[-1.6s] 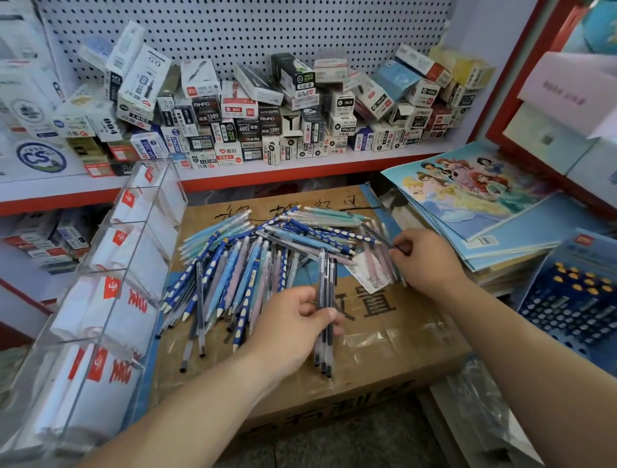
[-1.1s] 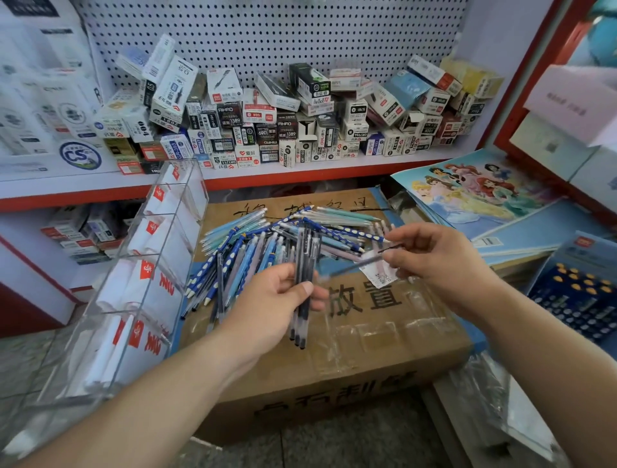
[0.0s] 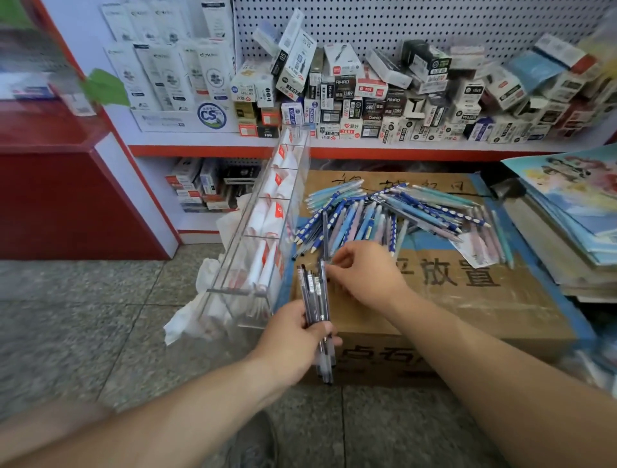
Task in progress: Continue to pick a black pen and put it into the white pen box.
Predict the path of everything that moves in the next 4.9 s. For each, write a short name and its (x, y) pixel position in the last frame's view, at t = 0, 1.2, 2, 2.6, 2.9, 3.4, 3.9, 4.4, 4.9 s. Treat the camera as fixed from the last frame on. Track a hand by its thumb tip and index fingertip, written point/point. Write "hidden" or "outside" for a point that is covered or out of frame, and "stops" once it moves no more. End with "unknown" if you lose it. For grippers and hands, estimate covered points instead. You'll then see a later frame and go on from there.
bunch of black pens: (317, 318) (519, 308) hidden hidden hidden hidden hidden hidden hidden
black pen: (326, 241) outside hidden hidden hidden hidden hidden hidden hidden
left hand: (327, 325)/(332, 315) (530, 309)/(539, 304) unknown
right hand: (324, 264)/(333, 265) outside unknown

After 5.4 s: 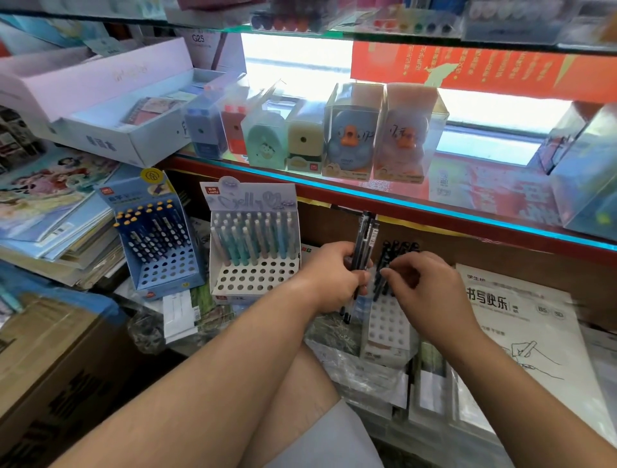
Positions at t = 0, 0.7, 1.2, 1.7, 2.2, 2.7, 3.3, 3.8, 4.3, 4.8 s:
bunch of black pens: (360, 262) (357, 260) (363, 261) (387, 273) (376, 259) (375, 261) hidden hidden hidden hidden
black pen: hidden (408, 276) (399, 285) hidden hidden hidden hidden hidden hidden hidden
black pen: hidden hidden hidden (399, 266) (416, 275) (406, 285) hidden hidden hidden hidden
black pen: hidden hidden hidden hidden hidden hidden (404, 279) (429, 277) (411, 294) hidden
left hand: (369, 271)/(373, 264) (368, 270)/(372, 265) (372, 277)/(379, 267) (395, 291)/(409, 280) (383, 277)/(372, 258) (380, 275)/(374, 264) (398, 298)/(403, 287) (379, 303)/(365, 299) (380, 306)/(370, 305) (366, 268)/(361, 264)
right hand: (387, 268)/(388, 267) (421, 246)/(422, 236) (396, 276)/(400, 264) (406, 244)/(403, 241) (420, 262)/(425, 256) (409, 275)/(418, 262) (413, 259)/(413, 250) (434, 265)/(433, 257) (409, 290)/(416, 283) (388, 275)/(392, 266)

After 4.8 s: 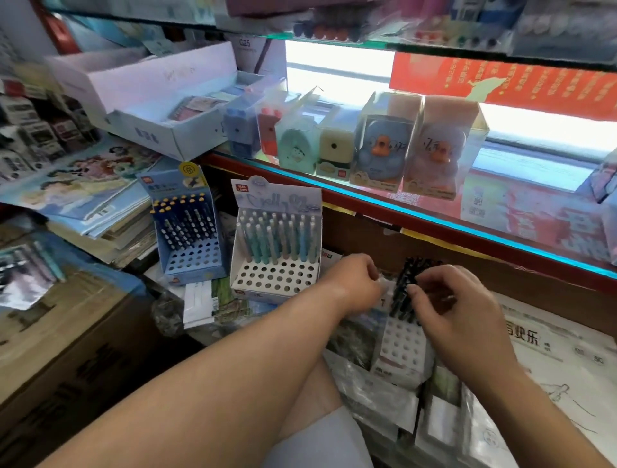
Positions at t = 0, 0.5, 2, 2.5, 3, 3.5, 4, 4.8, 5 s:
left hand: (387, 282)/(382, 277) (58, 283)/(47, 264) outside outside outside outside outside outside outside
right hand: (409, 292)/(414, 283) (131, 292)/(131, 249) outside outside outside outside outside outside outside

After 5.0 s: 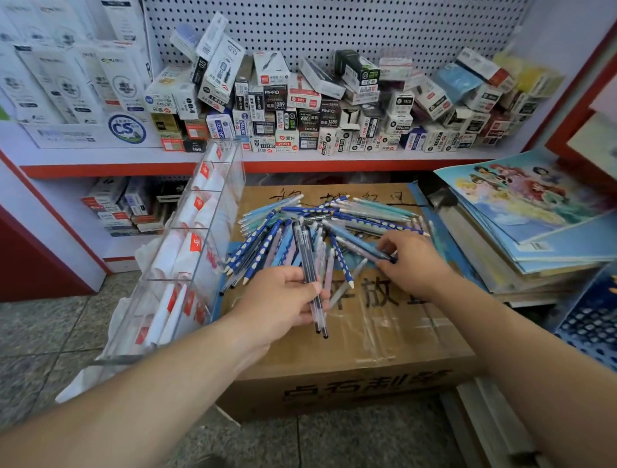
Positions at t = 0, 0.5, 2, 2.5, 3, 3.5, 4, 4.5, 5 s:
bunch of black pens: (311, 279) (316, 280) (322, 260) (331, 278) (315, 276) (318, 279) (323, 276) (323, 263) (326, 271)
black pen: hidden (368, 230) (386, 207) (336, 278) hidden hidden hidden hidden hidden
black pen: hidden hidden hidden hidden hidden (355, 246) (366, 246) (376, 245) (341, 285)
left hand: (316, 287)/(323, 284) (321, 287)/(329, 285) (326, 267)/(336, 264) (340, 290)/(336, 268) (322, 287)/(325, 270) (326, 288)/(328, 273) (333, 285)/(325, 264) (329, 274)/(336, 263) (335, 282)/(331, 268)
right hand: (377, 262)/(378, 252) (392, 238)/(390, 239) (406, 174)/(405, 177) (339, 234)/(339, 235) (366, 239)/(358, 229) (369, 251)/(364, 243) (380, 246)/(380, 240) (387, 192)/(381, 192) (341, 238)/(343, 237)

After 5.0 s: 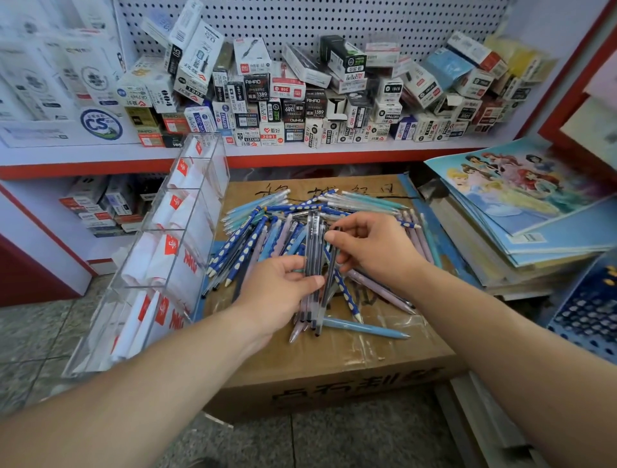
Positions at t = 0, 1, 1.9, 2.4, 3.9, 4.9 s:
black pen: hidden hidden (373, 236) (404, 225) hidden hidden
left hand: (322, 281)/(318, 267) (329, 285)/(318, 262) (328, 287)/(326, 271) (333, 289)/(321, 269) unknown
right hand: (327, 235)/(330, 234) (364, 245)/(350, 241) (405, 225)/(401, 219) (444, 203)/(443, 200) unknown

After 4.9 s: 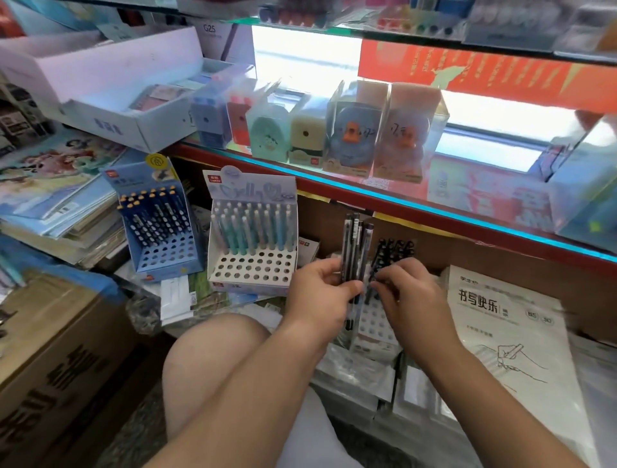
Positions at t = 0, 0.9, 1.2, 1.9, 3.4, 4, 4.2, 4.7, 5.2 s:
bunch of black pens: (355, 270) (355, 271) (356, 272) (384, 291) (389, 291) (364, 265) (363, 266) hidden hidden
black pen: hidden hidden hidden hidden (400, 277) (412, 285) (410, 287) hidden hidden
black pen: hidden hidden hidden hidden hidden hidden hidden (383, 274) (400, 281)
left hand: (362, 283)/(364, 266) (364, 290)/(355, 271) (364, 290)/(358, 271) (390, 311)/(400, 299) (396, 316)/(407, 303) (372, 286)/(363, 277) (371, 286)/(366, 279) (377, 297)/(379, 291) (376, 308)/(363, 290)
right hand: (376, 285)/(378, 281) (404, 267)/(404, 258) (399, 270)/(401, 259) (404, 256)/(406, 250) (407, 258)/(407, 254) (417, 270)/(425, 272) (412, 276)/(420, 279) (407, 265)/(410, 258) (416, 258)/(417, 254)

